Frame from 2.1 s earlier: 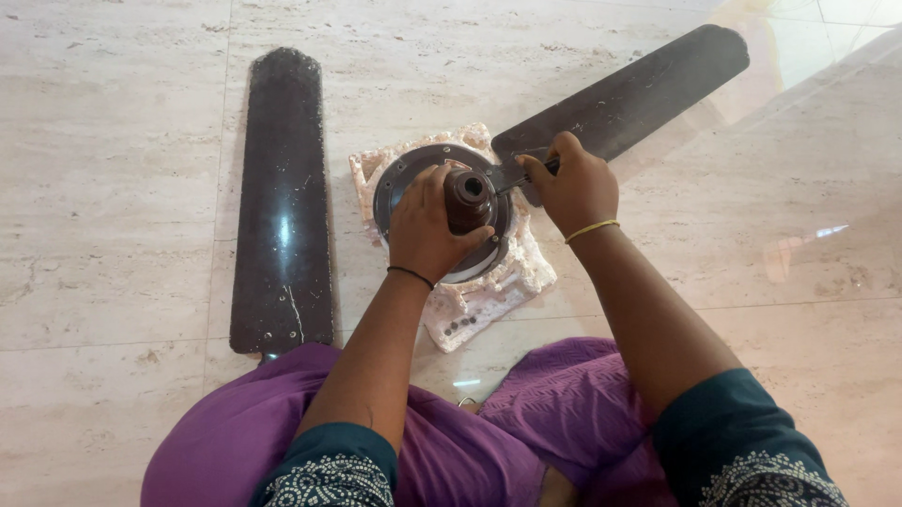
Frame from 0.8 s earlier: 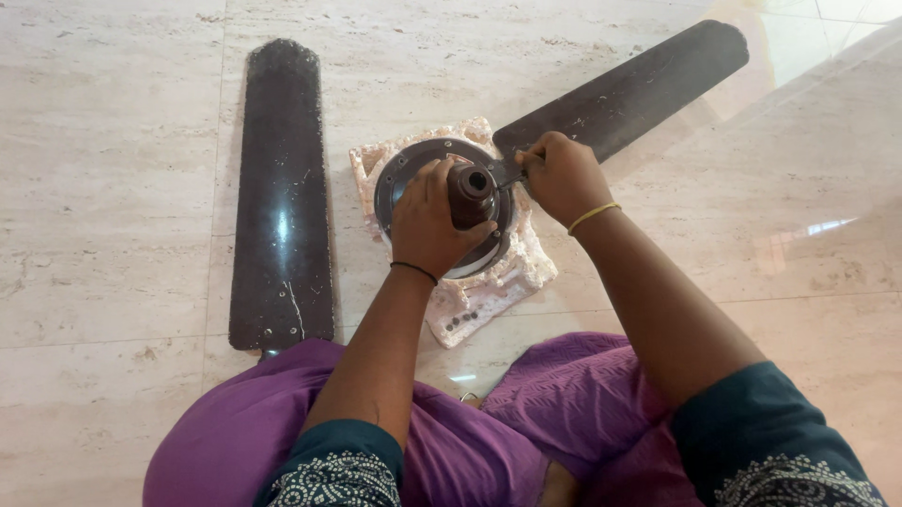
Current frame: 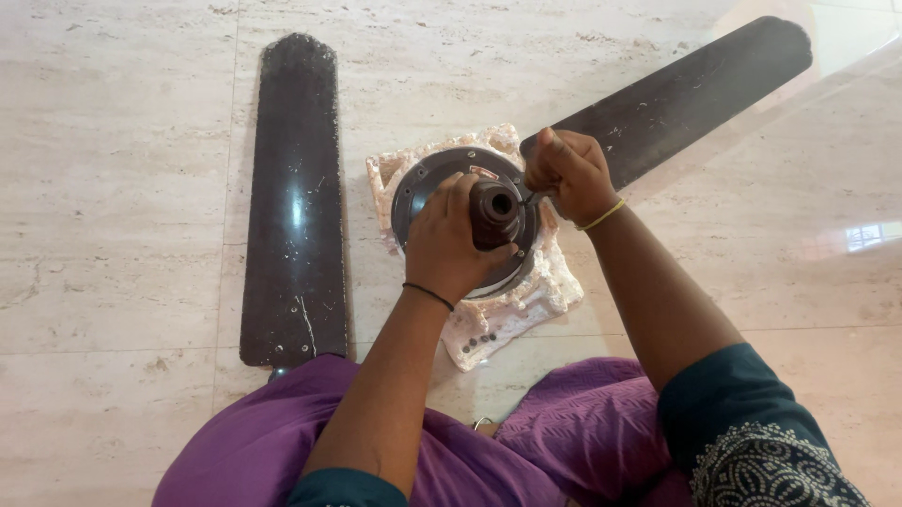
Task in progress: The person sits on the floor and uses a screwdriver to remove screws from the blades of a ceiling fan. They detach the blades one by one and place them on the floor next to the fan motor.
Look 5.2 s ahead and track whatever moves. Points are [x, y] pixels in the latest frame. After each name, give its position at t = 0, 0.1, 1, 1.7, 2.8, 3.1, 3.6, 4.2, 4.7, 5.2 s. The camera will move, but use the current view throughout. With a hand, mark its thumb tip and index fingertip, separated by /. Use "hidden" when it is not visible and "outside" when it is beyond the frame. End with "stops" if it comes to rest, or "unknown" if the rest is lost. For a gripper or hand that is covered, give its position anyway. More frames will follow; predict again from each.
black-handled screwdriver: [543, 192] [541, 182] [570, 210] [556, 191] [557, 188] stops
right hand: [547, 133]/[556, 171] [545, 134]/[546, 152] [563, 207]/[599, 196] [565, 193]/[579, 185] [565, 185]/[561, 164] [559, 189]/[566, 162] [564, 189]/[575, 158] [566, 186]/[564, 160] [560, 186]/[575, 160] [569, 179]/[577, 156]

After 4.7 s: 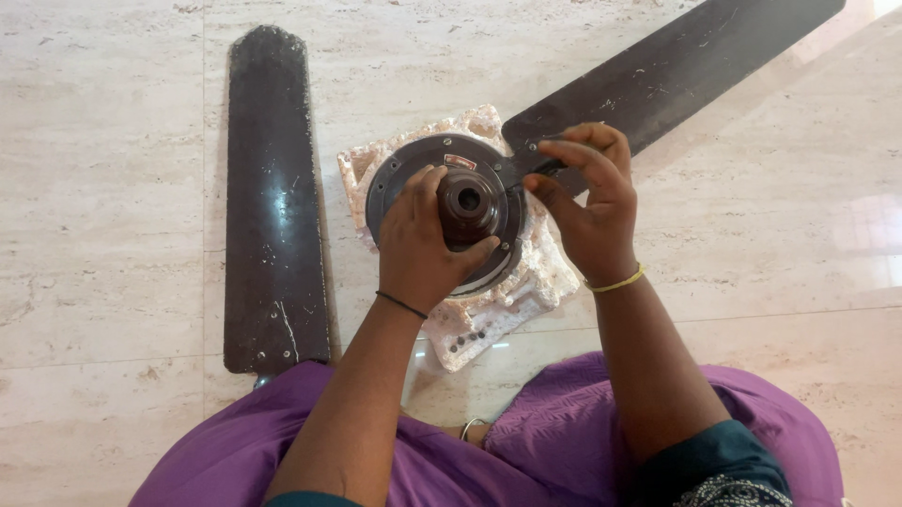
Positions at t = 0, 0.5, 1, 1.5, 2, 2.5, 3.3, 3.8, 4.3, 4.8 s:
black-handled screwdriver: [544, 170] [538, 173] [540, 167] [539, 178] [548, 166] [588, 175] [557, 225] [511, 317] [513, 313] [517, 309]
small dark screw: [506, 190] [506, 190] [506, 192] [507, 190] [512, 188] [518, 201] [526, 219] [493, 320] hidden hidden
left hand: [495, 243]/[441, 170] [496, 242]/[442, 169] [497, 242]/[443, 169] [500, 241]/[443, 168] [500, 240]/[445, 166] [499, 240]/[445, 166] [489, 235]/[431, 161] stops
right hand: [535, 175]/[547, 146] [543, 167]/[552, 141] [557, 171]/[556, 141] [535, 178]/[545, 149] [565, 165]/[567, 129] [558, 165]/[555, 137] [526, 232]/[525, 220] [490, 326]/[488, 319] [492, 323]/[496, 320] [499, 321]/[504, 325]

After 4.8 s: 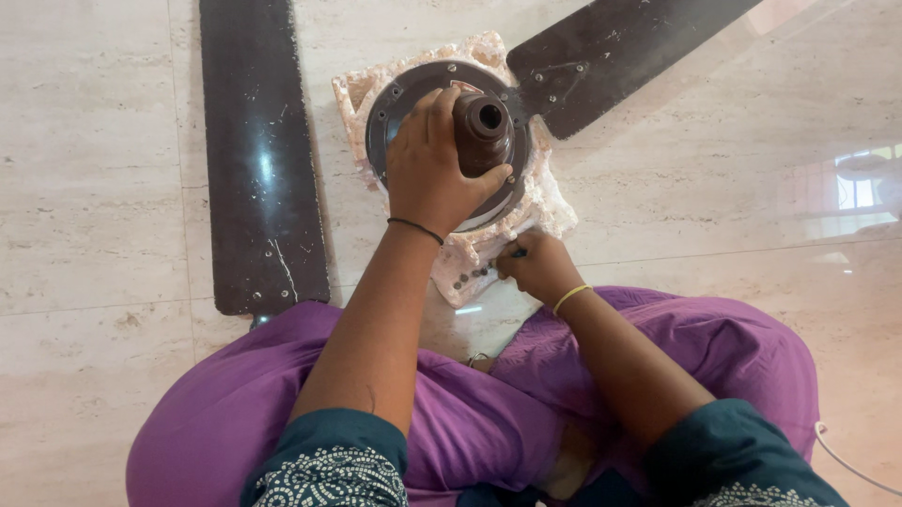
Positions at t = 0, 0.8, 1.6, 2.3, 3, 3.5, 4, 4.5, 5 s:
black-handled screwdriver: [519, 253] [518, 256] [494, 278] [512, 274] [500, 264] [502, 259] [530, 263] [566, 268] [513, 236]
small dark screw: hidden hidden hidden hidden hidden hidden hidden [508, 226] [472, 201]
left hand: [504, 172]/[457, 90] [507, 172]/[460, 90] [506, 166]/[461, 87] [503, 161]/[452, 81] [502, 162]/[450, 80] [506, 161]/[456, 73] [508, 176]/[452, 79] [512, 249]/[507, 229] [474, 208]/[465, 191]
right hand: [501, 264]/[505, 269] [496, 265]/[502, 271] [487, 281]/[485, 272] [495, 272]/[491, 264] [485, 267]/[480, 262] [486, 259]/[487, 261] [483, 276]/[486, 273] [520, 220]/[514, 229] [505, 217]/[506, 199]

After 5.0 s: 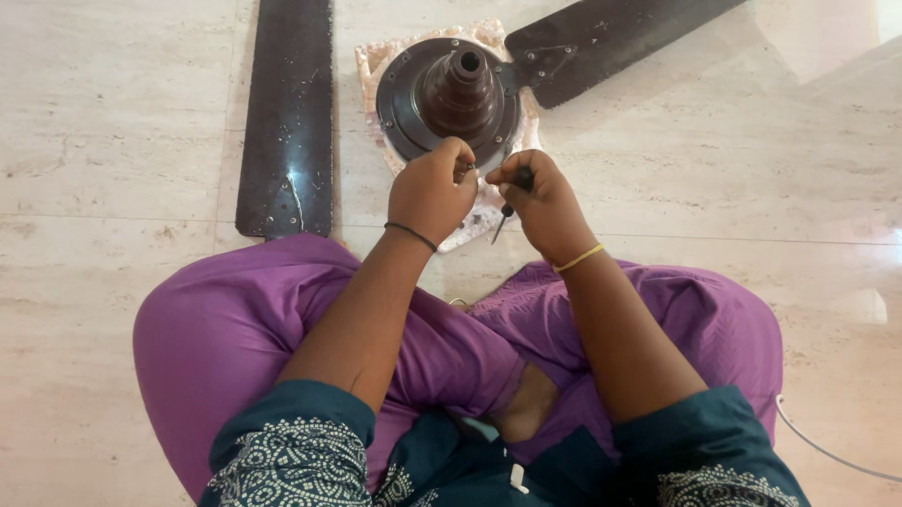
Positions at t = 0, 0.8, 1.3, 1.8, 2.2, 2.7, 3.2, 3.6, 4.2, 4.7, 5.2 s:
black-handled screwdriver: [509, 207] [507, 203] [502, 212] [487, 207] [504, 217] [516, 204] [521, 205] [551, 203] [560, 231] hidden hidden
small dark screw: [472, 168] [472, 165] [469, 139] [472, 139] [472, 144] hidden hidden hidden hidden hidden hidden
left hand: [473, 173]/[468, 159] [477, 171]/[473, 158] [476, 144]/[467, 133] [477, 144]/[469, 132] [475, 151]/[471, 136] [482, 217]/[485, 208] [458, 260]/[460, 254] [459, 259]/[462, 255] [505, 272]/[469, 223] [442, 265]/[428, 239] [406, 235]/[407, 232]
right hand: [503, 189]/[504, 172] [491, 210]/[497, 204] [481, 215]/[497, 206] [481, 215]/[471, 200] [491, 229]/[487, 226] [528, 191]/[525, 168] [543, 174]/[549, 188] [551, 145]/[562, 175] [530, 243]/[527, 234] [517, 234]/[510, 228] [468, 223]/[466, 220]

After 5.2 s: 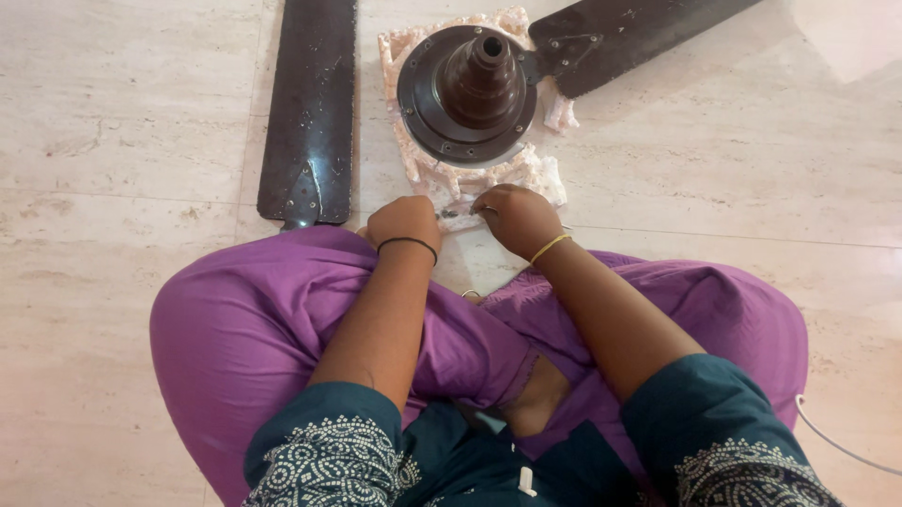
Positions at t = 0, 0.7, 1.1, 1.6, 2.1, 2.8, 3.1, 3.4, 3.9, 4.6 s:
black-handled screwdriver: hidden [524, 218] [528, 218] [528, 221] [528, 228] [548, 228] hidden hidden hidden [538, 235]
left hand: [421, 222]/[423, 220] [447, 210]/[445, 213] [445, 215]/[447, 217] [445, 208]/[443, 208] [445, 207]/[442, 206] [447, 204]/[441, 204] [437, 208]/[438, 206] [440, 216]/[437, 215] [445, 215]/[436, 212] [446, 208]/[439, 210]
right hand: [482, 211]/[480, 209] [466, 211]/[461, 209] [471, 216]/[465, 214] [464, 210]/[463, 211] [468, 210]/[466, 215] [486, 211]/[481, 205] [497, 219]/[489, 209] [494, 219]/[485, 210] [483, 214]/[481, 214] [484, 210]/[488, 203]

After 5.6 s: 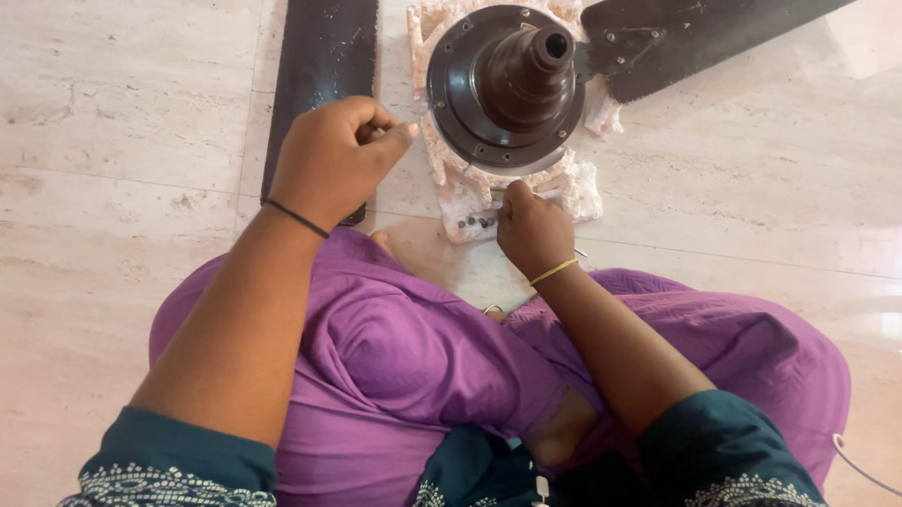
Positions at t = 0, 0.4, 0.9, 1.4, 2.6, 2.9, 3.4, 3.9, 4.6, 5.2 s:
black-handled screwdriver: [558, 244] [552, 236] [649, 206] [648, 141] [672, 82] [663, 86] [645, 80] [638, 70] [662, 77] [661, 54]
left hand: [413, 131]/[392, 138] [425, 144]/[410, 150] [429, 142]/[415, 140] [472, 130]/[446, 111] [560, 142]/[557, 94] [562, 144]/[559, 96] [563, 140]/[559, 91] [562, 146]/[558, 97] [564, 143]/[560, 94] [570, 141]/[564, 89]
right hand: [505, 207]/[512, 205] [500, 218]/[503, 218] [633, 194]/[635, 167] [642, 139]/[661, 128] [661, 78]/[681, 73] [643, 83]/[668, 76] [649, 71]/[648, 75] [664, 36]/[665, 36] [677, 66]/[695, 52] [689, 57]/[693, 31]

